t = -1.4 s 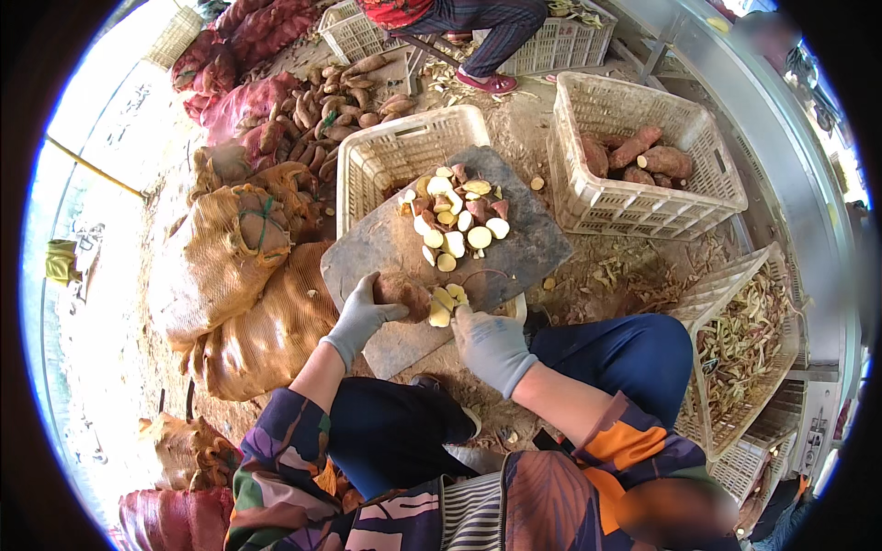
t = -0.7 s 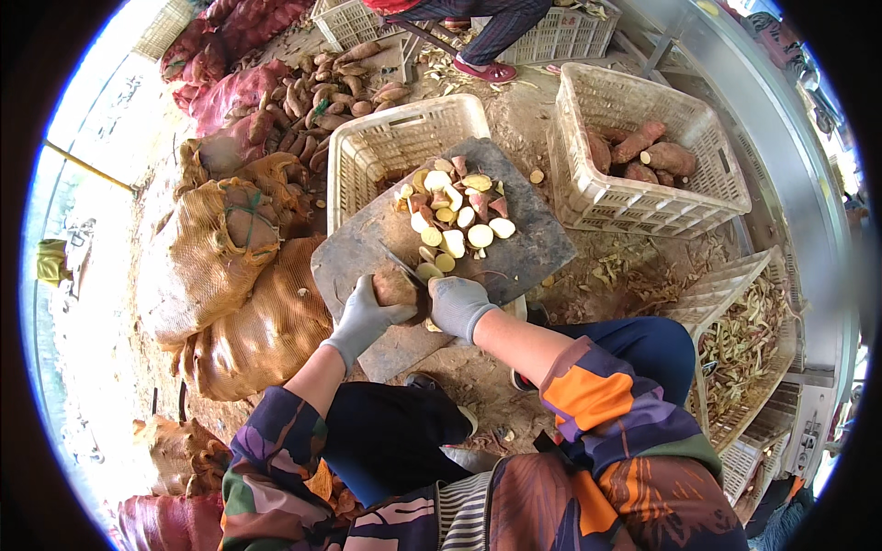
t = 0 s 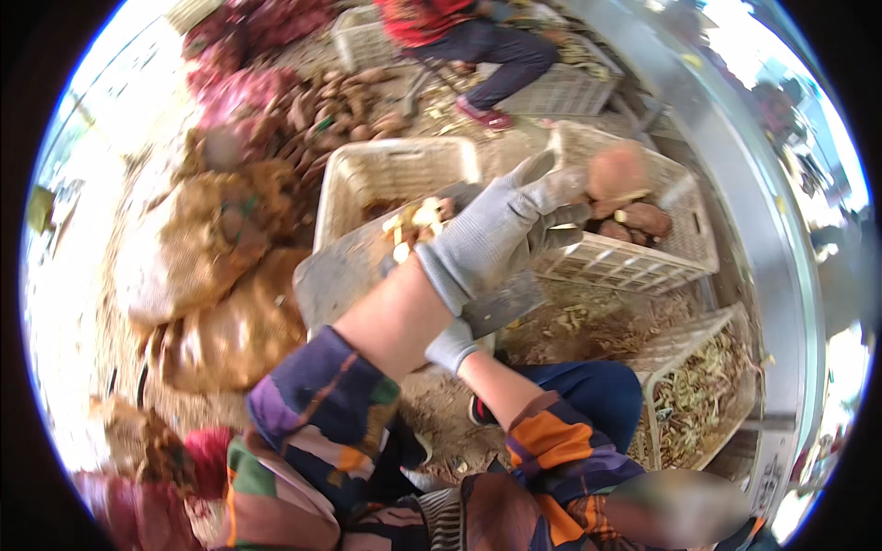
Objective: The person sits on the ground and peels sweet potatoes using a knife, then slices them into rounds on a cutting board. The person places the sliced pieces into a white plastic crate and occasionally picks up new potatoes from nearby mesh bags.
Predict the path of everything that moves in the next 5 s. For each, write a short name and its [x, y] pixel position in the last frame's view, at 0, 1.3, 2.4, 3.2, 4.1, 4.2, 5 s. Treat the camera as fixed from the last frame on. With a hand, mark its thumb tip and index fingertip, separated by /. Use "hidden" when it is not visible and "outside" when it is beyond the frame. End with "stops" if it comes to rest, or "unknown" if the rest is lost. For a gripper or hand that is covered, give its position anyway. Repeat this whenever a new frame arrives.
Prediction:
dark-bladed knife: hidden [447, 265] [388, 299] [415, 288] [401, 279] [408, 289] [425, 323]
long thick sweet potato: hidden hidden [347, 320] [376, 297] [357, 286] [383, 267] hidden
left hand: [562, 180]/[579, 174] [367, 498]/[353, 494] [326, 324]/[336, 327] [379, 318]/[360, 294] [375, 276]/[379, 270] [394, 248]/[408, 253] [361, 489]/[357, 493]
right hand: [427, 319]/[434, 321] [460, 296]/[472, 296] [403, 330]/[418, 333] [424, 320]/[436, 327] [424, 314]/[429, 316] [424, 313]/[429, 316] [448, 331]/[450, 318]

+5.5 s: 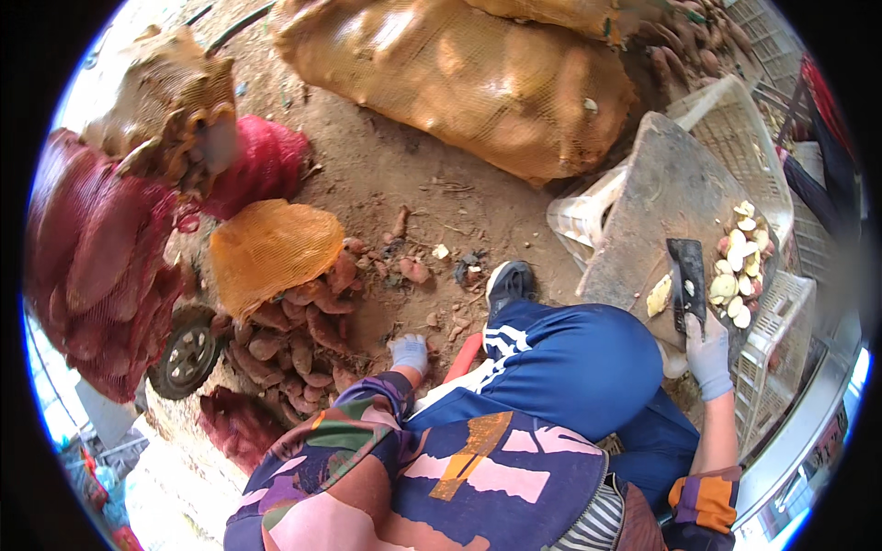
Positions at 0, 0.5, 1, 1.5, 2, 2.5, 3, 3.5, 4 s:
dark-bladed knife: [686, 282] [685, 283] [671, 281] [661, 269] [661, 270] [724, 255] [693, 241] [723, 282] [695, 248]
small reddish sweet potato: [419, 353] [418, 353] hidden hidden hidden [691, 246] [683, 247] [703, 240] [679, 245]
yellow sweet potato offcut: [659, 296] [659, 296] [659, 296] [659, 296] [659, 296] [719, 268] [701, 288] stops
left hand: [427, 362]/[421, 346] [418, 336]/[400, 324] [430, 341]/[420, 334] [444, 316]/[435, 312] [437, 293]/[430, 295] [656, 255]/[649, 224] [654, 257]/[650, 227] [690, 230]/[687, 203] [648, 246]/[648, 221]
right hand: [691, 317]/[691, 306] [689, 319]/[692, 305] [677, 315]/[686, 309] [669, 312]/[674, 317] [669, 312]/[675, 318] [709, 293]/[708, 302] [689, 295]/[690, 302] [706, 315]/[701, 325] [685, 306]/[682, 312]

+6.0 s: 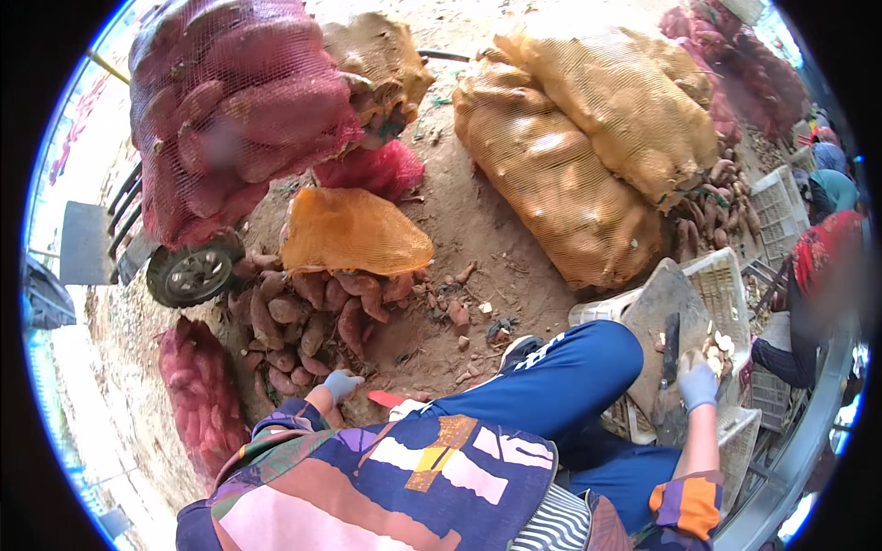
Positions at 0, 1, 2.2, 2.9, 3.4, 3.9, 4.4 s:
empty orange mesh bag: [351, 234] [351, 234] [351, 234] [339, 246] [324, 254] [506, 232] [414, 212]
left hand: [357, 386]/[351, 384] [338, 438]/[334, 439] [349, 294]/[352, 294] [345, 247]/[350, 239] [371, 268]/[381, 263] [333, 315]/[314, 310] [286, 312]/[262, 307]
right hand: [678, 360]/[688, 353] [608, 194]/[605, 181] [456, 220]/[458, 199] [366, 249]/[364, 249] [402, 257]/[403, 255] [569, 218]/[576, 208] [444, 238]/[424, 206]

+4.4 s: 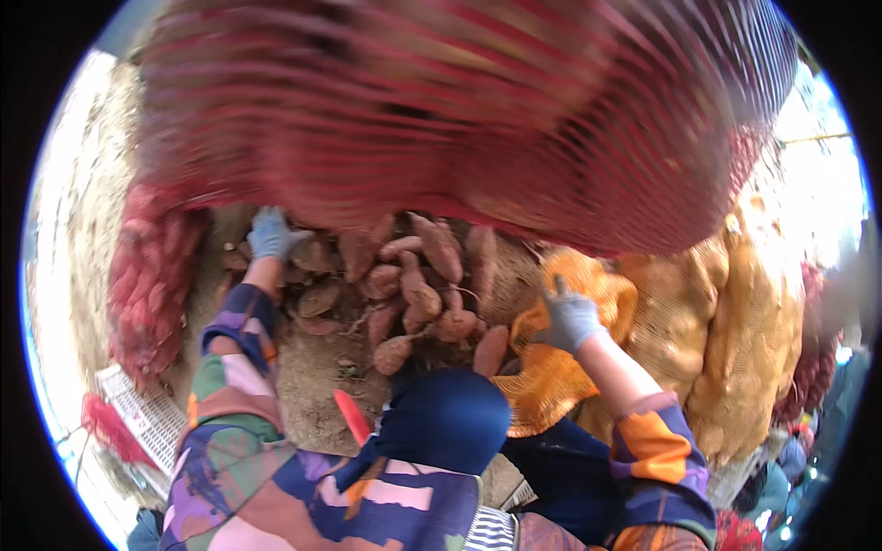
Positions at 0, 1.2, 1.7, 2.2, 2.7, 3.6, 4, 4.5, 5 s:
empty orange mesh bag: [562, 342] [97, 326] [284, 324] [273, 173] [223, 195] [223, 195] [223, 195] [247, 182] [265, 173]
tapered sweet potato: [267, 250] [267, 250] [267, 250] [266, 242] [306, 274] hidden hidden hidden hidden
left hand: [300, 240]/[277, 209] [242, 260]/[248, 213] [405, 297]/[413, 267] [275, 265]/[243, 252] [322, 291]/[307, 288] [362, 274]/[348, 280] [419, 286]/[409, 288] [388, 273]/[379, 274] [351, 179]/[345, 177]
right hand: [534, 334]/[542, 284] [409, 261]/[403, 225] [384, 317]/[377, 290] [407, 190]/[421, 173] [359, 227]/[379, 216] [393, 275]/[410, 251] [525, 351]/[526, 342] [490, 269]/[494, 264] [486, 271]/[488, 257]

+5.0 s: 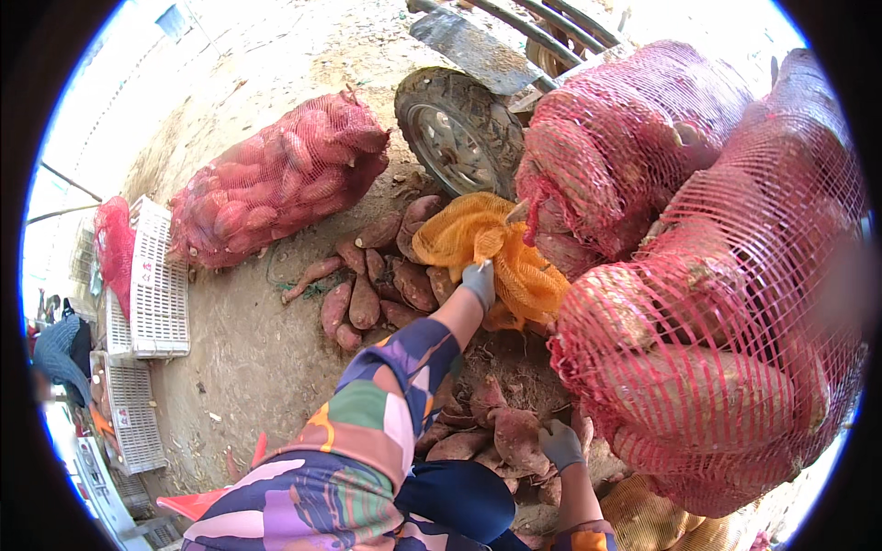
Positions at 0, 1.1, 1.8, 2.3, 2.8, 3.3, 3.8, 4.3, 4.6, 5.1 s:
empty orange mesh bag: [491, 258] [530, 372] [571, 438] [554, 446] [447, 392] [287, 314] [273, 325] [273, 325] [273, 325] [283, 319]
large knobby sweet potato: [424, 239] [424, 239] [424, 239] [436, 276] [456, 308] [456, 308] [473, 309] [412, 332] [448, 387] [460, 414]
left hand: [507, 283]/[502, 276] [410, 369]/[399, 356] [411, 324]/[410, 302] [444, 284]/[436, 257] [449, 419]/[472, 381] [331, 310]/[305, 267] [461, 328]/[463, 289] [416, 340]/[413, 332] [440, 399]/[434, 372] [292, 342]/[263, 324]
right hand: [545, 426]/[551, 416] [561, 469]/[575, 443] [570, 531]/[582, 510] [559, 531]/[567, 512] [455, 399]/[448, 376] [486, 378]/[501, 335] [475, 384]/[490, 331] [476, 380]/[480, 348] [489, 424]/[495, 394] [502, 483]/[505, 482]

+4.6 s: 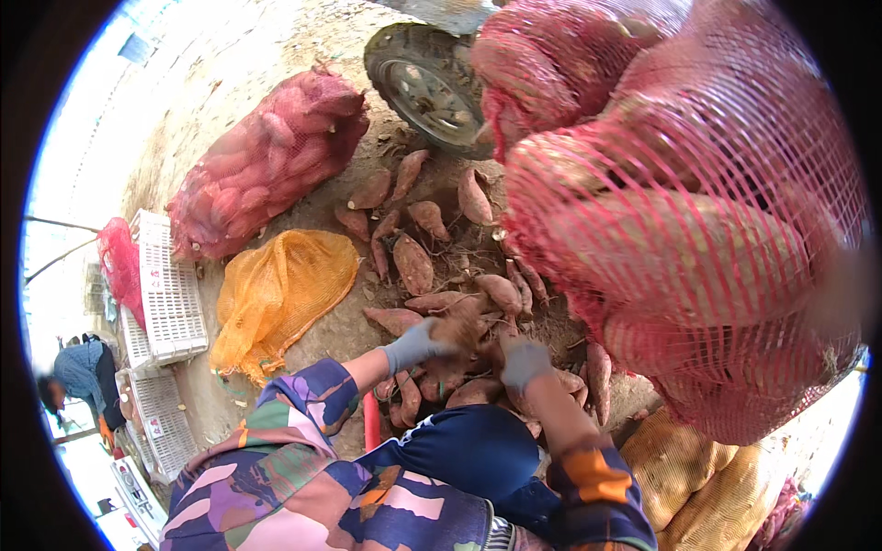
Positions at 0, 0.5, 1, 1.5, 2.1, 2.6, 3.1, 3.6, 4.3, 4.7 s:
empty orange mesh bag: [281, 299] [292, 294] [337, 262] [333, 292] stops
red plastic chair: [369, 421] [369, 421] [369, 421] [369, 421] [280, 482] [285, 499] [277, 497] [275, 497] [276, 504] [273, 495]
large knobby sweet potato: [456, 332] [472, 358] stops
curved pink sweet potato: [474, 197] [474, 197] [474, 197] [474, 197] [474, 197] [474, 197] [474, 197] [474, 197] [474, 197] [456, 189]
pair of pink sweet potatoes: [542, 240] [542, 240] [542, 240] [542, 240] [542, 240] [542, 240] [529, 248] [535, 264] hidden hidden
left hand: [450, 345]/[442, 320] [303, 315]/[274, 303] [391, 266]/[388, 251] [285, 428]/[287, 421] [272, 518]/[263, 501] [288, 529]/[275, 514] [278, 535]/[272, 508] [278, 541]/[266, 512] [274, 545]/[271, 507] [277, 538]/[267, 503]
right hand: [503, 366]/[506, 334] [525, 428]/[528, 427] [551, 366]/[560, 348] [542, 298]/[558, 276] [532, 314]/[551, 292] [515, 397]/[529, 369] [533, 244]/[548, 203] [527, 255]/[551, 252] [489, 339]/[500, 329] [459, 214]/[491, 188]

